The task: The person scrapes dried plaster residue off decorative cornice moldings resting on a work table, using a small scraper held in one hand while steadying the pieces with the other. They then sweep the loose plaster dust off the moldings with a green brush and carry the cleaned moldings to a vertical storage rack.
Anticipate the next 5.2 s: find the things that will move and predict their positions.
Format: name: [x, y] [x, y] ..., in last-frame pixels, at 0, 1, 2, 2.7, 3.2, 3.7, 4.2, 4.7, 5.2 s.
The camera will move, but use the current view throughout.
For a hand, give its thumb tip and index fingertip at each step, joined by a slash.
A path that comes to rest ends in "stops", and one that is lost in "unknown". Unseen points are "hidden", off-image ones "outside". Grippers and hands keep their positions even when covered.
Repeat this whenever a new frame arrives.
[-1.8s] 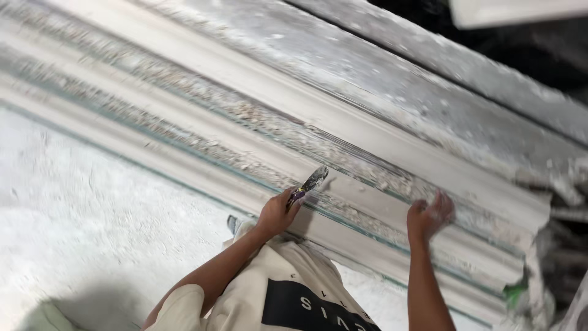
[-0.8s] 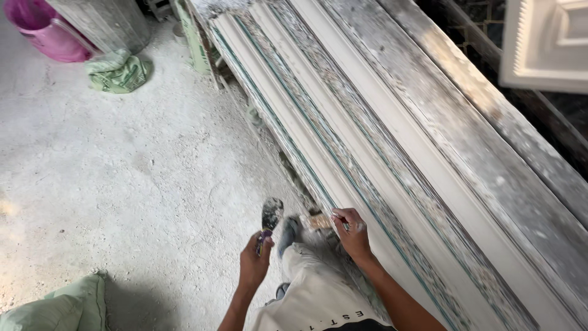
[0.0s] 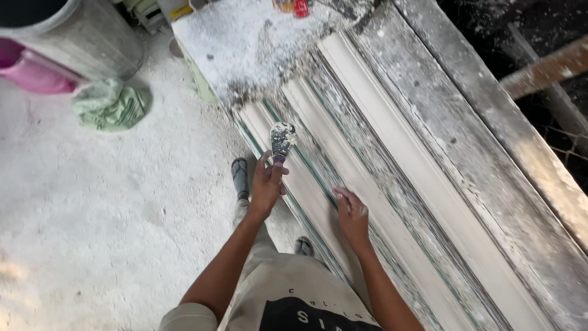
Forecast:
purple-handled metal scraper: [280, 150] [216, 42] [225, 47] [257, 64] [311, 18] [309, 23] stops
green hand brush: hidden hidden hidden hidden hidden outside outside [459, 144] [303, 53]
left hand: [279, 163]/[273, 153] [227, 54]/[235, 58] [229, 65]/[232, 51] [253, 86]/[258, 76] [303, 43]/[313, 22] [430, 61]/[449, 55] outside [447, 146]/[444, 134] [298, 69]/[297, 65]
right hand: [340, 195]/[337, 189] [283, 125]/[282, 122] [267, 108]/[265, 107] [293, 133]/[292, 131] [328, 169]/[325, 173] [453, 167]/[454, 163] outside [481, 153]/[484, 150] [375, 210]/[383, 208]

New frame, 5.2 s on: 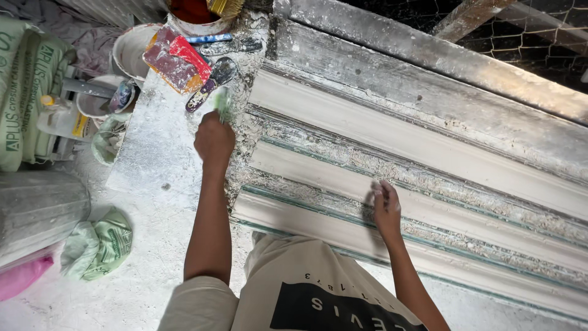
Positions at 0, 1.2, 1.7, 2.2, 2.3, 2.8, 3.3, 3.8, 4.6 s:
green hand brush: [222, 105] [237, 78] [266, 64] [285, 69] [287, 73] [283, 65] [398, 132] [285, 204] [323, 186]
left hand: [230, 124]/[225, 118] [239, 92]/[235, 94] [255, 71]/[253, 71] [284, 83]/[284, 83] [296, 79]/[294, 86] [283, 74]/[281, 80] [399, 123]/[393, 104] [280, 211]/[257, 199] [318, 187]/[301, 165]
right hand: [378, 192]/[382, 183] [368, 172]/[373, 161] [372, 176]/[377, 165] [385, 173]/[395, 161] [384, 173]/[393, 161] [385, 172]/[396, 161] [389, 170]/[399, 162] [375, 181]/[377, 165] [399, 181]/[402, 166]

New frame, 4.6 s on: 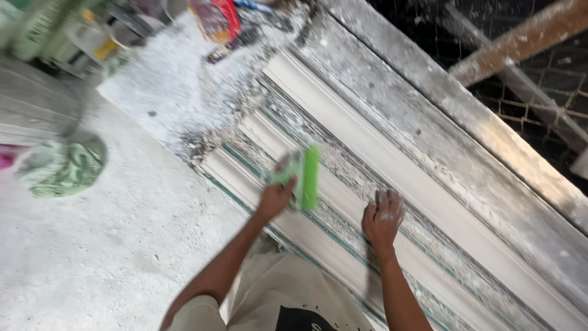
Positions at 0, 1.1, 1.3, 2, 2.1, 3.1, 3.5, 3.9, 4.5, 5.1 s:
green hand brush: [301, 177] [258, 83] [301, 137] [289, 141] [277, 130] [298, 159] [299, 162] [328, 202] [381, 204] [357, 191]
left hand: [297, 175]/[288, 149] [263, 82]/[257, 81] [302, 146]/[293, 120] [284, 147]/[267, 129] [279, 135]/[260, 115] [306, 178]/[301, 151] [298, 175]/[290, 147] [332, 219]/[333, 183] [381, 213]/[376, 181] [357, 199]/[347, 173]
right hand: [374, 206]/[382, 193] [391, 219]/[398, 210] [392, 221]/[400, 212] [393, 224]/[400, 214] [393, 223]/[400, 213] [393, 222]/[401, 211] [393, 220]/[402, 209] [388, 219]/[398, 207] [426, 236]/[440, 226] [422, 243]/[434, 234]

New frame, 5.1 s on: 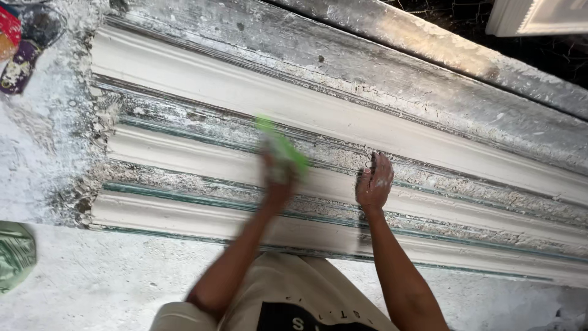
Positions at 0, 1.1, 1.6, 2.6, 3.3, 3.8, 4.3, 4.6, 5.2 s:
green hand brush: [280, 149] [232, 44] [405, 122] [313, 73] [266, 80] [415, 141] [381, 170] [356, 150] [382, 173]
left hand: [283, 157]/[261, 134] [221, 31]/[216, 25] [421, 95]/[410, 74] [322, 67]/[301, 56] [298, 70]/[270, 58] [423, 135]/[410, 111] [385, 167]/[364, 145] [351, 150]/[338, 123] [372, 175]/[362, 145]
right hand: [368, 167]/[377, 151] [362, 164]/[373, 150] [372, 167]/[383, 148] [449, 175]/[465, 162] [447, 177]/[462, 164] [459, 183]/[467, 170] [452, 180]/[458, 167] [456, 188]/[463, 174] [467, 192]/[475, 180]

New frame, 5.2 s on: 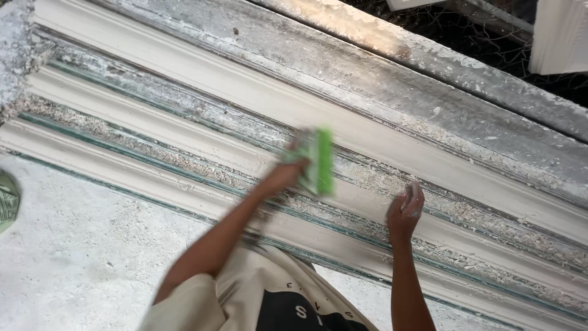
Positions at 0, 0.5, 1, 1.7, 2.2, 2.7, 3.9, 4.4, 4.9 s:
green hand brush: [314, 162] [309, 174] [84, 109] [70, 98] [25, 109] [26, 96] [76, 144] [230, 181] [292, 207]
left hand: [301, 162]/[295, 131] [305, 160]/[305, 147] [88, 106]/[83, 97] [79, 102]/[83, 106] [29, 92]/[47, 98] [35, 118]/[19, 92] [76, 155]/[60, 136] [224, 176]/[203, 140] [284, 200]/[275, 168]
right hand: [405, 193]/[415, 181] [325, 166]/[327, 154] [242, 177]/[246, 166] [224, 171]/[234, 157] [240, 172]/[250, 159] [238, 171]/[246, 168] [250, 201]/[251, 196] [297, 236]/[311, 217] [315, 248]/[330, 236]

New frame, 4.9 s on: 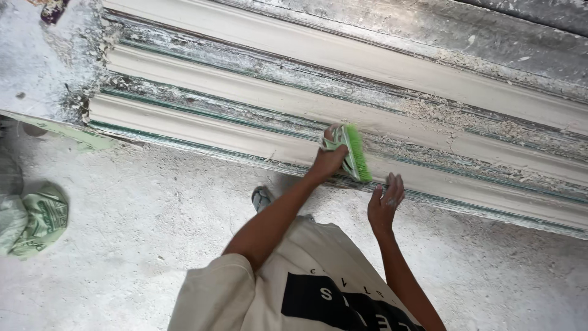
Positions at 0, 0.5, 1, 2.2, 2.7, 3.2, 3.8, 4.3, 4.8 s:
green hand brush: [348, 152] [203, 146] [222, 118] [313, 88] [386, 125] [362, 96] [298, 87] [389, 95] [457, 130]
left hand: [342, 145]/[325, 120] [184, 153]/[183, 128] [207, 124]/[190, 101] [312, 72]/[307, 74] [379, 117]/[372, 94] [368, 94]/[348, 73] [301, 73]/[277, 67] [390, 95]/[368, 77] [453, 126]/[439, 106]
right hand: [378, 183]/[390, 170] [353, 195]/[337, 199] [367, 195]/[362, 193] [398, 136]/[406, 120] [415, 128]/[420, 113] [422, 109]/[430, 96] [489, 124]/[496, 112] [485, 131]/[489, 117] [489, 133]/[494, 119]

